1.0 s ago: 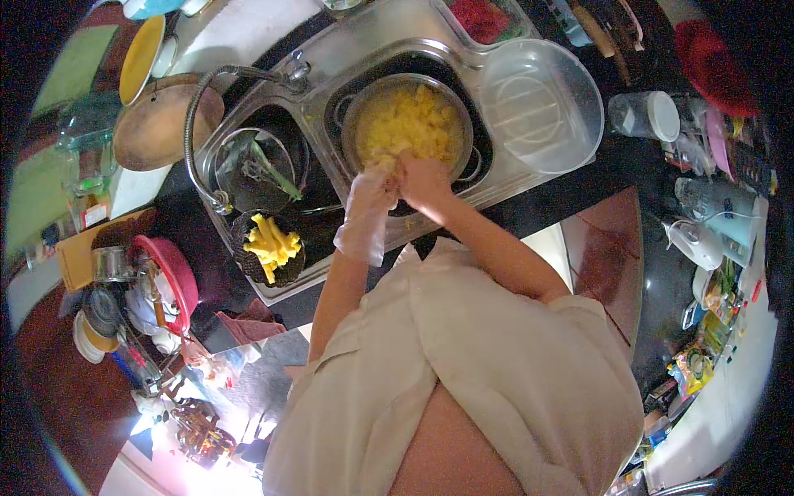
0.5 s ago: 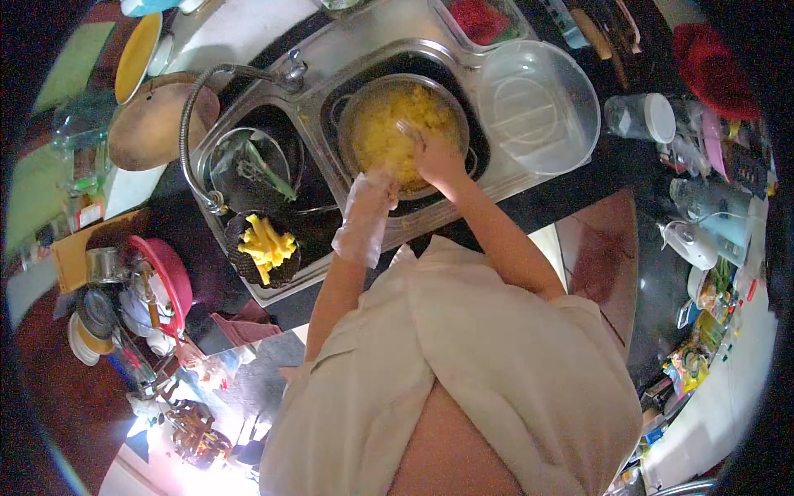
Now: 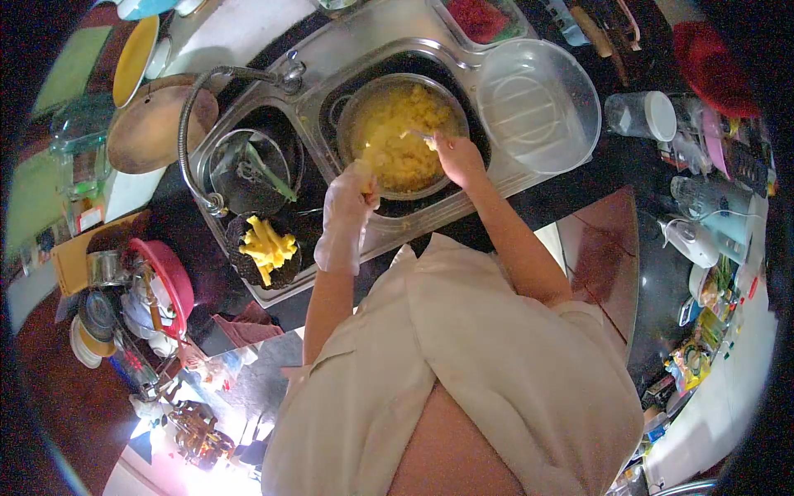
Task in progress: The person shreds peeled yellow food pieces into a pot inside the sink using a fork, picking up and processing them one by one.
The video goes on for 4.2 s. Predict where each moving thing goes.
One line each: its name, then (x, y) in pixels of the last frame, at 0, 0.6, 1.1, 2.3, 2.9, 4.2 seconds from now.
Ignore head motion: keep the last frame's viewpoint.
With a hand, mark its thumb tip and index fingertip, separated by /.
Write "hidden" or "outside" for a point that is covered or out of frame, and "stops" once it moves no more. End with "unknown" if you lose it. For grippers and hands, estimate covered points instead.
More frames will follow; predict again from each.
metal fork: (426, 136) (401, 161) (420, 140) (400, 149) (437, 136) (407, 146)
peeled yellow food piece: (367, 165) (390, 171) (394, 170) (388, 169) (399, 164) (384, 169)
left hand: (370, 177)/(376, 178) (394, 187)/(394, 190) (397, 189)/(398, 192) (385, 170)/(387, 183) (393, 183)/(387, 173) (394, 174)/(389, 194)
right hand: (432, 138)/(435, 148) (405, 160)/(409, 158) (418, 145)/(426, 144) (407, 155)/(404, 147) (423, 149)/(423, 150) (404, 152)/(409, 147)

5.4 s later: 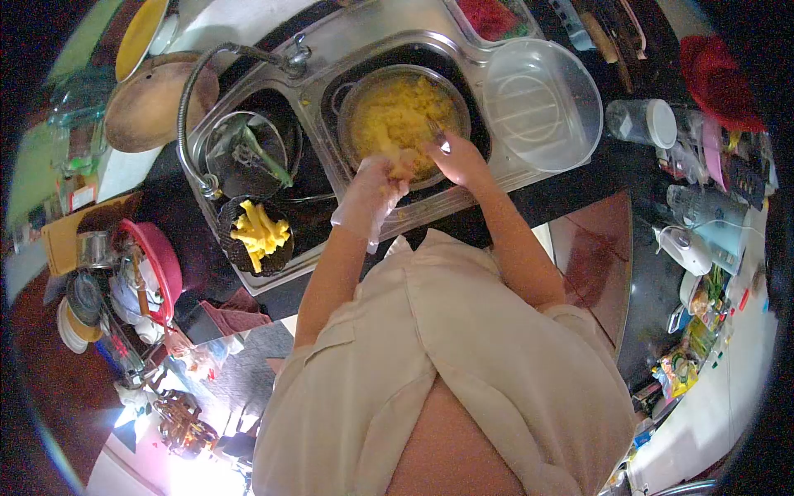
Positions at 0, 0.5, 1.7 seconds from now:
metal fork: (442, 140) (391, 152) (431, 144)
peeled yellow food piece: (404, 159) (387, 165) (412, 162)
left hand: (394, 152)/(403, 154) (391, 189)/(394, 176) (406, 162)/(408, 167)
right hand: (425, 146)/(435, 146) (399, 157)/(404, 156) (432, 143)/(433, 143)

